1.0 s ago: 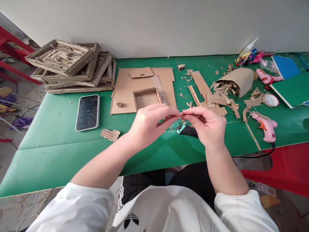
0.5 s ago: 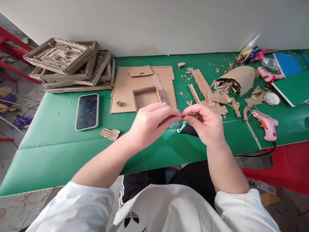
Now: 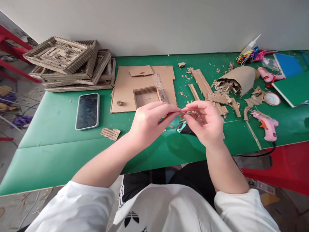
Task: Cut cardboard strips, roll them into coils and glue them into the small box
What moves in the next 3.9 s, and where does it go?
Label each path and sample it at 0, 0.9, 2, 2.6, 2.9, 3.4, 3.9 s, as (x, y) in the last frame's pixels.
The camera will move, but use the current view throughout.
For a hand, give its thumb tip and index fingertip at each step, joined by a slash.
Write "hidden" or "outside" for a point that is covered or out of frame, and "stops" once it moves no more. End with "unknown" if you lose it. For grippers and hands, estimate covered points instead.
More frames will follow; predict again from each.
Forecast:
thin corrugated cardboard strip: (182, 113) (181, 112) (181, 111) (182, 112) (181, 111) (182, 106) (181, 109)
left hand: (178, 113)/(179, 113) (178, 112)/(179, 113) (178, 111)/(180, 111) (178, 111)/(178, 112) (177, 110)/(178, 112) (170, 106)/(172, 107) (178, 111)/(179, 110)
right hand: (185, 115)/(185, 109) (183, 114)/(182, 107) (182, 113)/(182, 108) (182, 113)/(182, 109) (182, 114)/(182, 109) (185, 111)/(188, 102) (183, 111)/(181, 108)

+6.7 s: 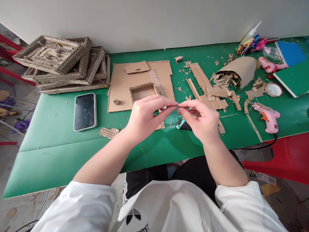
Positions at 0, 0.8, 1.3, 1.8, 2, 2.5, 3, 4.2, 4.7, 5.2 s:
thin corrugated cardboard strip: (178, 106) (177, 106) (179, 104) (172, 102) (160, 92) (147, 92) (153, 97) (149, 95) (133, 86) (133, 89)
left hand: (175, 108)/(178, 107) (176, 109)/(179, 105) (179, 108)/(179, 104) (170, 112)/(172, 110) (148, 114)/(152, 112) (132, 108)/(138, 107) (147, 103)/(149, 104) (142, 98)/(144, 96) (132, 88)/(137, 92) (131, 90)/(136, 94)
right hand: (180, 109)/(177, 106) (180, 108)/(178, 104) (181, 105)/(180, 101) (175, 96)/(176, 92) (162, 86)/(161, 82) (151, 89)/(149, 92) (152, 91)/(151, 94) (148, 87)/(151, 89) (134, 81)/(135, 84) (134, 87)/(133, 91)

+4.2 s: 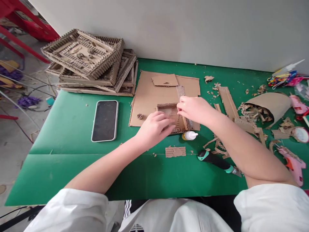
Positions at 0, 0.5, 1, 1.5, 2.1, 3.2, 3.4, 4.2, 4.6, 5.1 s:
thin corrugated cardboard strip: (178, 118) (172, 116) (170, 119) (167, 120) (168, 114) (182, 112) (183, 118) (183, 122) (182, 123) (181, 125)
left hand: (175, 126)/(175, 122) (171, 118)/(172, 119) (170, 120)/(171, 123) (166, 120)/(166, 124) (169, 115)/(169, 115) (173, 124)/(174, 112) (169, 121)/(175, 117) (172, 133)/(175, 133) (173, 133)/(176, 132) (174, 133)/(176, 128)
right hand: (179, 111)/(181, 112) (176, 112)/(175, 114) (174, 118)/(170, 120) (171, 118)/(169, 122) (197, 107)/(193, 102) (183, 110)/(183, 112) (184, 116)/(187, 118) (184, 116)/(186, 120) (182, 116)/(184, 120) (181, 119)/(183, 122)

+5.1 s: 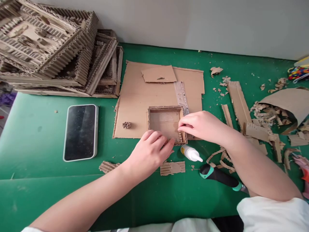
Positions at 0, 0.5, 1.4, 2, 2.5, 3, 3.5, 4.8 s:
thin corrugated cardboard strip: (180, 136) (179, 134) (178, 134) (177, 133) (177, 132) (177, 132) (177, 132) (189, 126)
white glue bottle with yellow label: (191, 153) (191, 153) (191, 153) (191, 153) (191, 153) (191, 153) (190, 153) (192, 160)
left hand: (171, 148)/(173, 140) (178, 152)/(173, 142) (182, 156)/(176, 143) (181, 155)/(175, 144) (181, 154)/(175, 143) (163, 125)/(165, 122) (165, 120)/(168, 117) (193, 133)/(196, 114)
right hand: (180, 128)/(182, 131) (179, 126)/(182, 127) (178, 126)/(180, 130) (178, 125)/(180, 129) (178, 121)/(180, 122) (200, 158)/(196, 142) (189, 159)/(187, 149) (188, 129)/(190, 129)

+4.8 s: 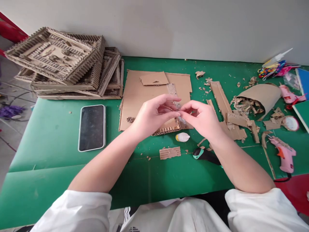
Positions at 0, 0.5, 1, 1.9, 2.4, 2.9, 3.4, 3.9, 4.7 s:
thin corrugated cardboard strip: (178, 111) (176, 113) (176, 115) (169, 102) (159, 111) (149, 119) (143, 126) (143, 126) (142, 124)
white glue bottle with yellow label: (182, 137) (182, 137) (182, 137) (182, 137) (182, 137) (206, 112) (187, 110) (180, 118) (190, 97)
left hand: (179, 113)/(180, 101) (174, 116)/(180, 99) (173, 116)/(177, 102) (166, 102)/(169, 98) (152, 92)/(169, 94) (136, 95)/(161, 94) (139, 103)/(158, 107) (144, 105)/(157, 111) (146, 110)/(155, 114)
right hand: (177, 113)/(179, 114) (181, 113)/(176, 114) (180, 112)/(179, 117) (206, 111)/(199, 111) (182, 145)/(181, 133) (203, 118)/(207, 102) (184, 107)/(186, 109) (173, 119)/(178, 122) (190, 94)/(188, 92)

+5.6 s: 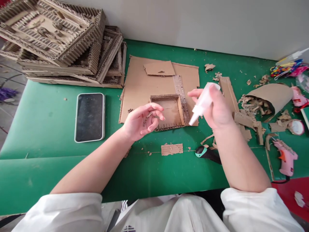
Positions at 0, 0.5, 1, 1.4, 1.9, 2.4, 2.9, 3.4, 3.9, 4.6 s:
white glue bottle with yellow label: (204, 102) (213, 98) (203, 99) (201, 102) (194, 108) (189, 112) (187, 113) stops
right hand: (207, 86)/(191, 88) (202, 90)/(203, 94) (195, 97)/(196, 95) (195, 99)/(196, 99) (189, 98)/(187, 110) (181, 107)/(185, 114) (177, 111)/(182, 117) (177, 112)/(182, 117) stops

